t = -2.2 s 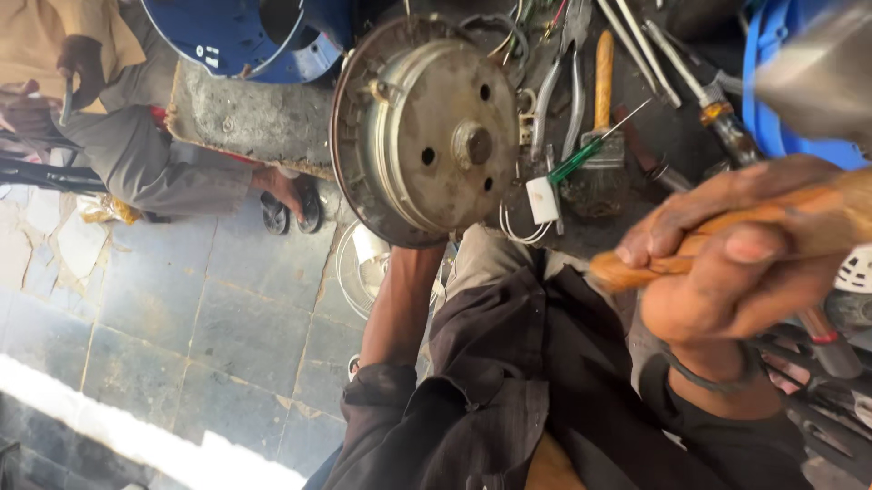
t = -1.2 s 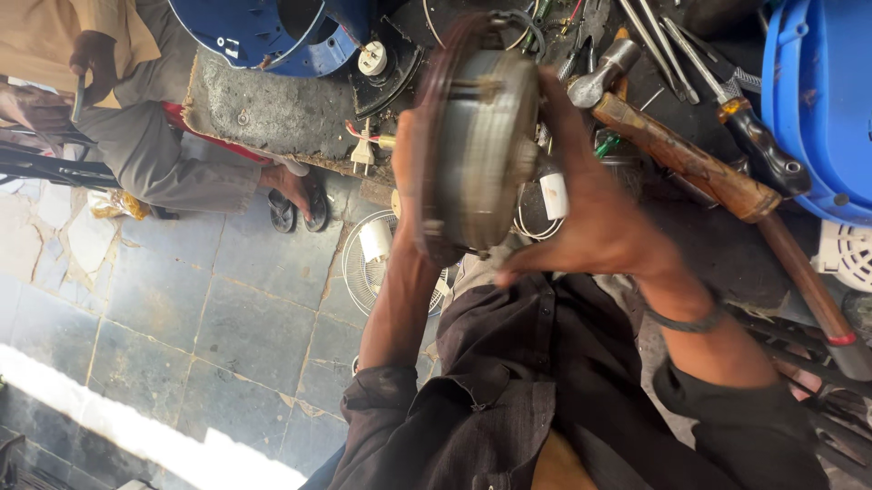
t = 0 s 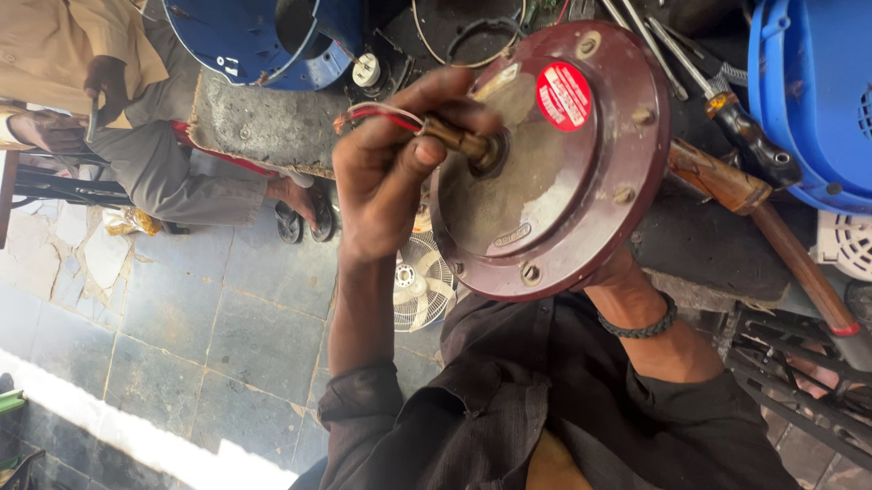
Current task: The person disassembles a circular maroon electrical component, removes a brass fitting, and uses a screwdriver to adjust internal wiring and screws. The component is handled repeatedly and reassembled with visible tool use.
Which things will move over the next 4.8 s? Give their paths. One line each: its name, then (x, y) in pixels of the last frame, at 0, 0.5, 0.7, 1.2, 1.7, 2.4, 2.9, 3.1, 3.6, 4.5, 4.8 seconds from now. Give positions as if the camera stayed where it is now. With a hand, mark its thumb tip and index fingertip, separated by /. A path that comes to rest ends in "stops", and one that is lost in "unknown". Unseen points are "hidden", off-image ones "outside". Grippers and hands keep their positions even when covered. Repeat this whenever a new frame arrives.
ceiling fan motor with maroon plate and brass shaft: (548, 161) (538, 165) (524, 181) (573, 206) (480, 182) (450, 203) (476, 244) (485, 250) (465, 222) (484, 182) (484, 187)
left hand: (436, 147)/(449, 81) (309, 99)/(403, 110) (348, 28)/(398, 134) (519, 25)/(483, 140) (363, 71)/(388, 96) (147, 132)/(280, 180) (219, 223)/(358, 231) (251, 216)/(379, 232) (206, 191)/(333, 225) (403, 176)/(412, 144) (411, 172)/(420, 151)
right hand: (562, 233)/(558, 156) (548, 217)/(539, 164) (544, 214)/(532, 172) (537, 203)/(517, 186) (500, 209)/(485, 217) (530, 190)/(508, 209) (527, 205)/(488, 187) (526, 212)/(483, 193) (538, 230)/(487, 208) (551, 221)/(511, 185) (539, 227)/(507, 164)

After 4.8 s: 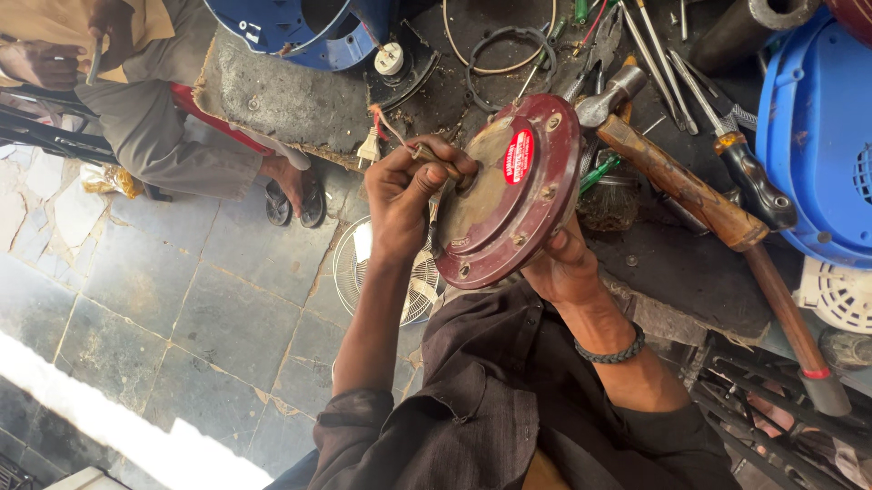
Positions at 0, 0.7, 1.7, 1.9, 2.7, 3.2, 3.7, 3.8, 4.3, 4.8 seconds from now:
ceiling fan motor with maroon plate and brass shaft: (508, 191) (491, 157) (492, 156) (497, 154) (486, 157) (480, 154) (490, 146) (490, 143) (493, 146) (493, 162)
left hand: (444, 165)/(452, 146) (443, 131)/(471, 122) (418, 138)/(433, 131) (415, 141)/(433, 126) (411, 124)/(436, 137) (411, 126)/(427, 140) (428, 152)/(422, 137) (469, 164)/(445, 122) (481, 176)/(453, 124) (421, 145)/(429, 114)
right hand: (557, 235)/(529, 172) (478, 223)/(556, 108) (483, 221)/(552, 104) (489, 220)/(554, 102) (480, 221)/(547, 108) (467, 218)/(542, 104) (461, 219)/(551, 106) (456, 218)/(549, 107) (461, 226)/(553, 111) (479, 232)/(554, 110)

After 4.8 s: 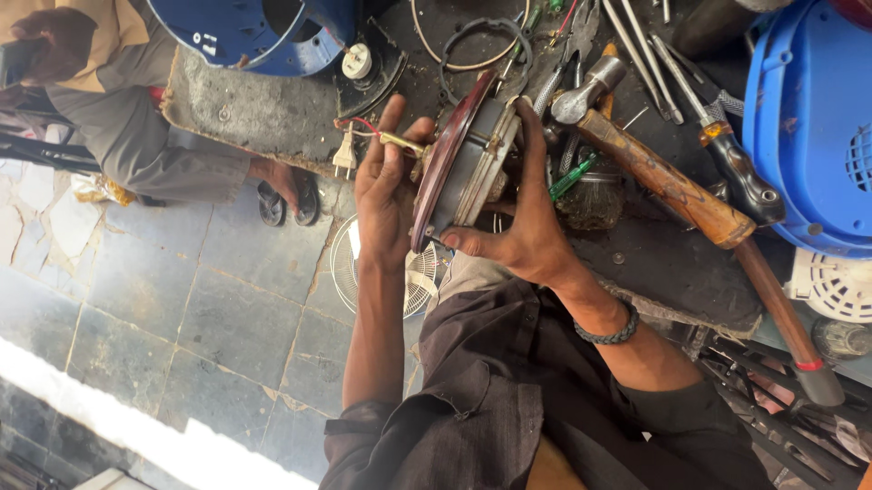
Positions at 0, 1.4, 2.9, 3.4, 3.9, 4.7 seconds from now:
ceiling fan motor with maroon plate and brass shaft: (466, 163) (465, 164) (417, 153) (410, 155) (405, 158) (392, 157)
maroon bowl-shaped motor cover: hidden hidden hidden (733, 46) (792, 89) (869, 147)
left hand: (390, 151)/(397, 114) (395, 141)/(409, 135) (379, 138)/(403, 119) (380, 136)/(404, 116) (377, 136)/(401, 115) (382, 126)/(410, 104)

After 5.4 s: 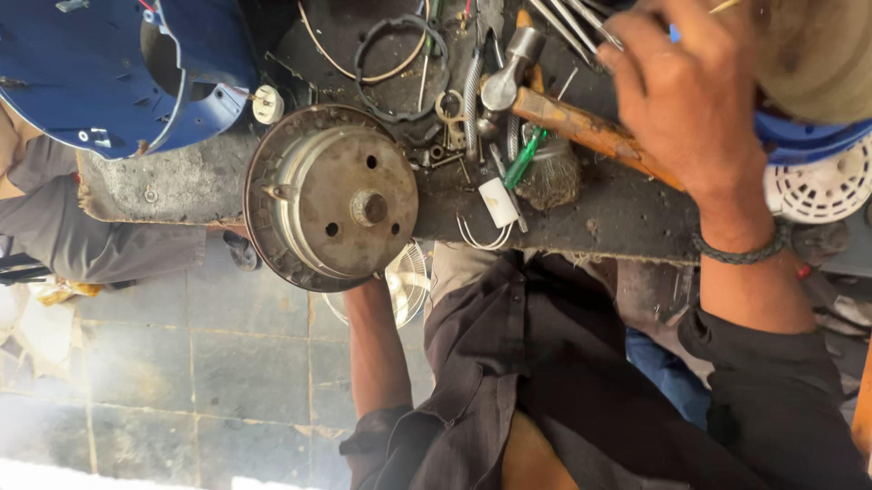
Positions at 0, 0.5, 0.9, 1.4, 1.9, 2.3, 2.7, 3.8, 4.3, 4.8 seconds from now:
ceiling fan motor with maroon plate and brass shaft: (331, 199) (328, 196) (318, 198) (325, 192) (333, 193) (334, 193) (332, 198) (403, 200) (399, 206) (405, 212)
maroon bowl-shaped motor cover: (811, 54) (788, 64) (788, 64) (788, 64) (780, 62) (759, 117) (730, 193) (476, 178) (453, 194) (455, 200)
left hand: (310, 169)/(337, 132) (304, 168)/(334, 128) (302, 166)/(331, 124) (305, 167)/(331, 128) (298, 181)/(323, 140) (297, 181)/(321, 137) (319, 184)/(348, 139) (327, 207)/(344, 135) (339, 199)/(357, 137) (356, 195)/(383, 140)
right hand: (618, 75)/(617, 50) (558, 70)/(569, 50) (563, 67)/(572, 51) (469, 181)/(476, 170) (754, 132)/(770, 127) (753, 126)/(758, 114) (668, 145)/(662, 119) (489, 104)/(426, 130) (507, 122)/(419, 124) (510, 142)/(418, 96)

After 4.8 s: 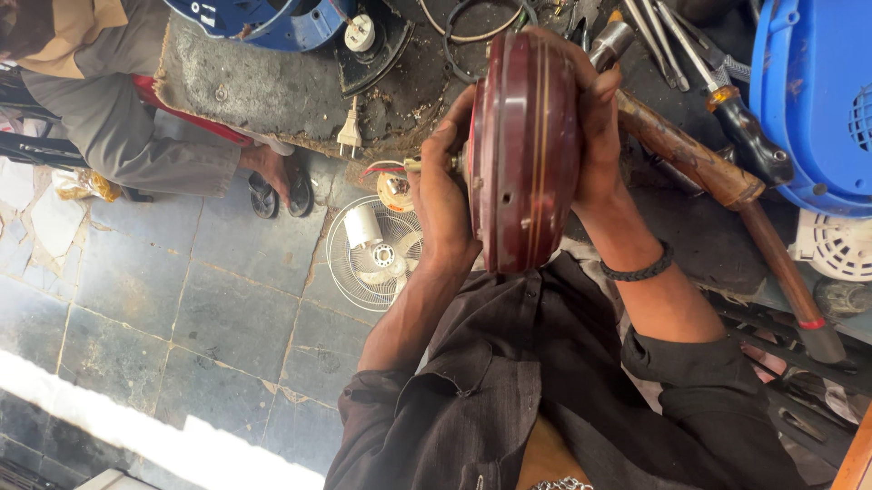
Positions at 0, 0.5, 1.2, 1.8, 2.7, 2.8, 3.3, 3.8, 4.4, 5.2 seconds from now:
ceiling fan motor with maroon plate and brass shaft: (484, 157) (481, 159) (483, 165) (486, 169) (474, 138) (476, 141) (493, 152) (497, 150) (488, 156) (476, 156)
maroon bowl-shaped motor cover: (534, 155) (530, 158) (531, 164) (530, 178) (505, 154) (504, 155) (512, 169) (526, 163) (521, 162) (517, 157)
left hand: (444, 129)/(476, 93) (442, 132)/(475, 93) (441, 137)/(476, 100) (449, 130)/(495, 105) (509, 240)/(438, 135) (506, 229)/(442, 126) (525, 219)/(475, 125) (405, 129)/(405, 91) (424, 106)/(431, 108) (430, 99)/(436, 106)
right hand: (618, 94)/(528, 53) (607, 106)/(523, 47) (600, 125)/(526, 49) (600, 64)/(510, 82) (592, 15)/(522, 57) (586, 20)/(518, 55) (532, 93)/(504, 95) (543, 87)/(519, 99) (543, 80)/(516, 95) (520, 78)/(503, 99)

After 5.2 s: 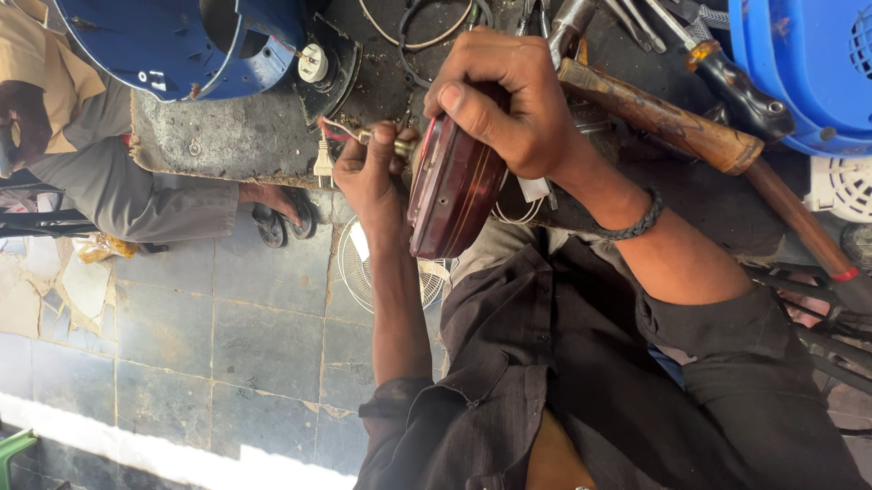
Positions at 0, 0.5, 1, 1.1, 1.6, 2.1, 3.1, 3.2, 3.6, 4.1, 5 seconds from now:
ceiling fan motor with maroon plate and brass shaft: (436, 174) (429, 178) (428, 178) (423, 176) (416, 142) (424, 144) (420, 156) (427, 153) (433, 152) stops
maroon bowl-shaped motor cover: (466, 184) (456, 191) (456, 189) (455, 184) (444, 149) (451, 153) (445, 161) (450, 158) (458, 149) (454, 146) (460, 145)
small metal screw: hidden hidden hidden hidden hidden hidden (552, 141) (526, 158) hidden hidden hidden
left hand: (382, 119)/(392, 123) (373, 134)/(379, 134) (369, 146)/(381, 159) (355, 172)/(369, 172) (477, 189)/(370, 138) (482, 193)/(377, 140) (480, 198)/(377, 154) (484, 197)/(385, 154) (484, 200)/(402, 154) (474, 196)/(397, 156) (470, 194)/(401, 155)
right hand: (453, 102)/(446, 118) (444, 98)/(437, 114) (437, 98)/(430, 113) (441, 90)/(433, 106) (518, 112)/(527, 101) (501, 177)/(512, 165) (560, 115)/(565, 109) (528, 135)/(532, 124) (415, 214)/(411, 199) (405, 214)/(422, 193) (436, 210)/(437, 195)

